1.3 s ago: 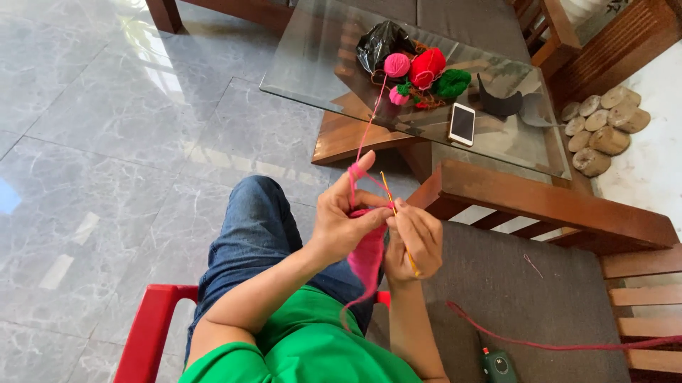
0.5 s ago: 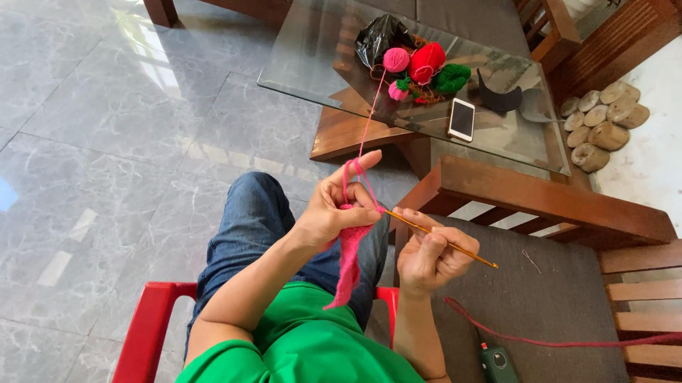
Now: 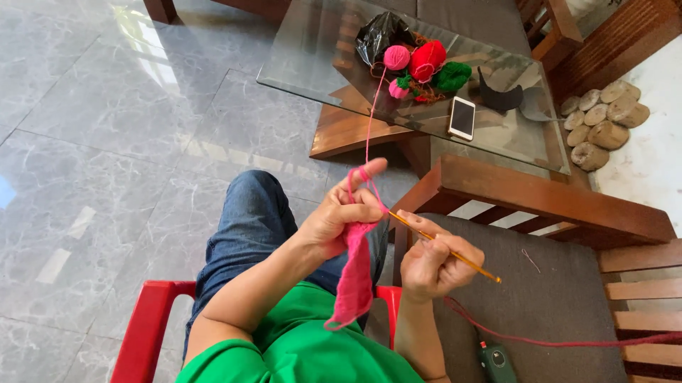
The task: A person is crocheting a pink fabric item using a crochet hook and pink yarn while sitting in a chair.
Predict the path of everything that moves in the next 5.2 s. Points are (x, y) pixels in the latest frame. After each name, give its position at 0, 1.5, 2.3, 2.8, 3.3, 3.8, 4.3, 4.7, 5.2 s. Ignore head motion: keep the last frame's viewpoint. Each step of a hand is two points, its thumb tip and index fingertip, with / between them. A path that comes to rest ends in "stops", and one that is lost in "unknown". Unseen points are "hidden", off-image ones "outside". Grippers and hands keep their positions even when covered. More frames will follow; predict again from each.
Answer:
gold crochet hook: (442, 247) (409, 223) (416, 211) (421, 208) (433, 211) (434, 213) (434, 227) (433, 226) (432, 240)
pink crocheted fabric piece: (355, 271) (367, 246) (376, 250) (381, 251) (364, 250) (353, 258) (341, 267) (336, 264) (317, 272)
left hand: (379, 214)/(381, 165) (383, 215)/(357, 150) (391, 222)/(353, 152) (394, 213)/(364, 153) (384, 210)/(367, 155) (377, 210)/(374, 159) (372, 215)/(381, 168) (369, 223)/(385, 180) (362, 227)/(390, 199)
right hand: (442, 240)/(441, 239) (406, 224)/(412, 224) (416, 207)/(420, 210) (424, 207)/(422, 206) (438, 208)/(434, 208) (442, 212)/(438, 212) (436, 227)/(436, 225) (429, 221)/(431, 222) (423, 238)/(425, 237)

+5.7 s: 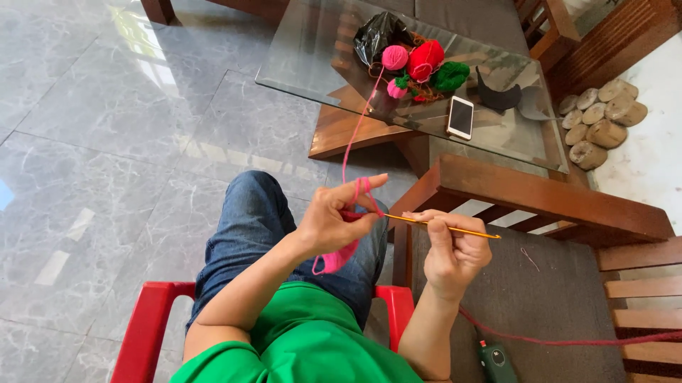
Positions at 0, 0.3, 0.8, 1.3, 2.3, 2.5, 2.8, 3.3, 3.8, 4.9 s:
gold crochet hook: (440, 227) (435, 240) (434, 226) (435, 248) (423, 198) (418, 200) (458, 215) (426, 218) (429, 194) (430, 181)
pink crocheted fabric piece: (340, 250) (324, 271) (331, 259) (319, 273) (381, 233) (385, 230) (414, 244) (387, 256) (392, 220) (349, 196)
left hand: (375, 218)/(386, 182) (370, 226)/(385, 195) (374, 233)/(392, 198) (366, 239)/(391, 211) (389, 228)/(393, 179) (373, 217)/(382, 191) (348, 186)/(344, 189) (371, 186)/(350, 187) (392, 212)/(373, 128) (382, 189)/(389, 125)
right hand: (433, 219)/(436, 222) (422, 237)/(425, 239) (424, 221)/(428, 224) (421, 250)/(422, 247) (433, 196)/(427, 197) (433, 195)/(424, 197) (479, 205)/(468, 207) (435, 210)/(429, 214) (442, 194)/(436, 193) (437, 178)/(430, 181)

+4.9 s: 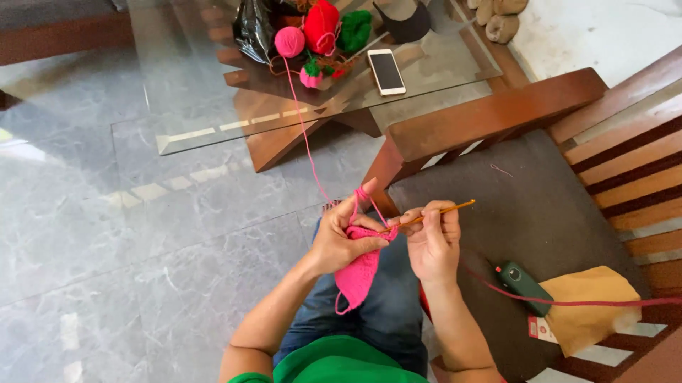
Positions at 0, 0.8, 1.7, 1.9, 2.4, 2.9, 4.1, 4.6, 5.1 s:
gold crochet hook: (428, 217) (426, 222) (384, 262) (403, 274) (414, 239) (400, 247) (421, 248) (396, 261) (415, 258)
pink crocheted fabric piece: (360, 266) (342, 261) (341, 275) (335, 278) (330, 274) (371, 257) (346, 277) (365, 271) (377, 259)
left hand: (388, 247)/(372, 180) (373, 245)/(375, 187) (367, 256)/(367, 206) (362, 260)/(364, 208) (362, 258)/(372, 211) (382, 241)/(372, 201) (371, 264)/(386, 229) (378, 244)/(369, 206) (366, 240)/(366, 232)
right hand: (434, 213)/(428, 216) (425, 219)/(421, 219) (378, 263)/(383, 260) (393, 270)/(391, 268) (416, 234)/(411, 238) (397, 242)/(394, 240) (422, 246)/(417, 248) (384, 256)/(392, 258) (405, 256)/(408, 255)

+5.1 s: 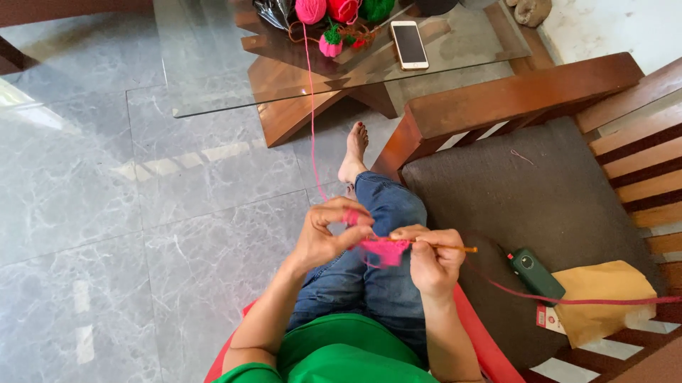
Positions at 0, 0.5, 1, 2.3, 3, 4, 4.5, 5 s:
gold crochet hook: (426, 245) (452, 253) (433, 242) (444, 244) (438, 236) (426, 243) (442, 251) (440, 255)
pink crocheted fabric piece: (386, 250) (409, 271) (394, 263) (367, 276) (365, 283) (378, 258) (382, 256) (357, 276)
left hand: (373, 232)/(372, 224) (353, 202)/(341, 207) (372, 231)/(360, 155) (390, 250)/(377, 188) (392, 258)/(398, 209) (393, 242)/(385, 200) (390, 238)/(387, 208) (377, 255)/(391, 224)
right hand: (416, 244)/(419, 242) (454, 253)/(453, 254) (431, 241)/(434, 240) (442, 242)/(439, 244) (438, 234)/(439, 234) (420, 241)/(417, 239) (442, 249)/(435, 247) (433, 255)/(430, 251)

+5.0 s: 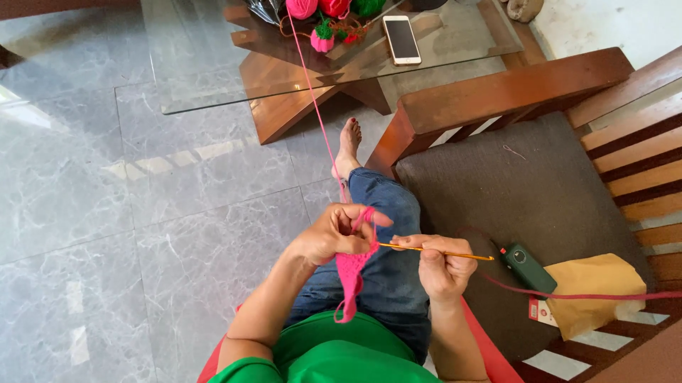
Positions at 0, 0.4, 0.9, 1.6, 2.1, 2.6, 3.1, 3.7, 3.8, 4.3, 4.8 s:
gold crochet hook: (435, 251) (433, 249) (427, 230) (437, 252) (461, 253) (433, 234) (416, 259) (436, 230) (437, 232) (432, 260) (407, 262)
pink crocheted fabric piece: (352, 272) (347, 274) (367, 269) (400, 272) (430, 288) (395, 274) (377, 280) (362, 273) (359, 274) (360, 273) (373, 286)
left hand: (372, 252)/(385, 220) (372, 259)/(386, 225) (389, 250)/(392, 226) (357, 209)/(354, 206) (351, 286)/(372, 190) (348, 259)/(377, 216) (405, 245)/(378, 184) (394, 255)/(396, 208) (391, 255)/(393, 210) (387, 244)/(390, 210) (396, 253)/(388, 203)
right hand: (427, 251)/(425, 247) (421, 249)/(419, 245) (426, 228)/(425, 229) (442, 247)/(436, 251) (464, 256)/(462, 258) (436, 231)/(431, 235) (405, 249)/(412, 251) (446, 227)/(441, 227) (445, 228)/(440, 229) (409, 249)/(395, 245) (400, 264)/(405, 263)

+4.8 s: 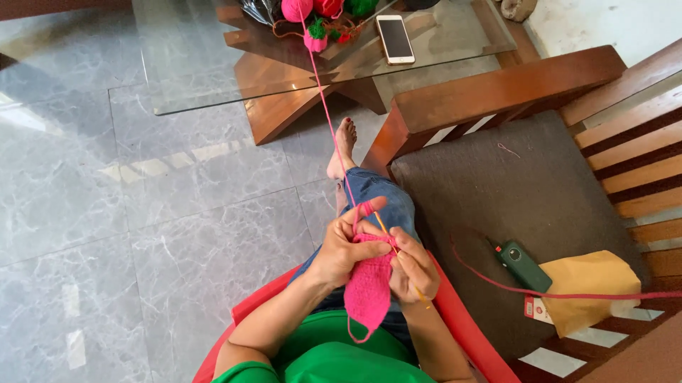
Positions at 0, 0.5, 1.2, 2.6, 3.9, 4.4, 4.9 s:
gold crochet hook: (402, 260) (437, 266) (418, 252) (437, 249) (434, 273) (441, 265) (437, 251)
pink crocheted fabric piece: (369, 284) (353, 278) (371, 275) (350, 287) (364, 273) (341, 281) (339, 285)
left hand: (391, 251)/(383, 202) (380, 249)/(382, 221) (391, 244)/(364, 176) (372, 265)/(393, 211) (381, 238)/(379, 201) (368, 259)/(393, 233) (372, 273)/(395, 240)
right hand: (395, 262)/(400, 260) (433, 256)/(430, 260) (417, 252)/(415, 247) (438, 246)/(433, 246) (431, 272)/(432, 264) (444, 268)/(430, 261) (443, 249)/(431, 247)

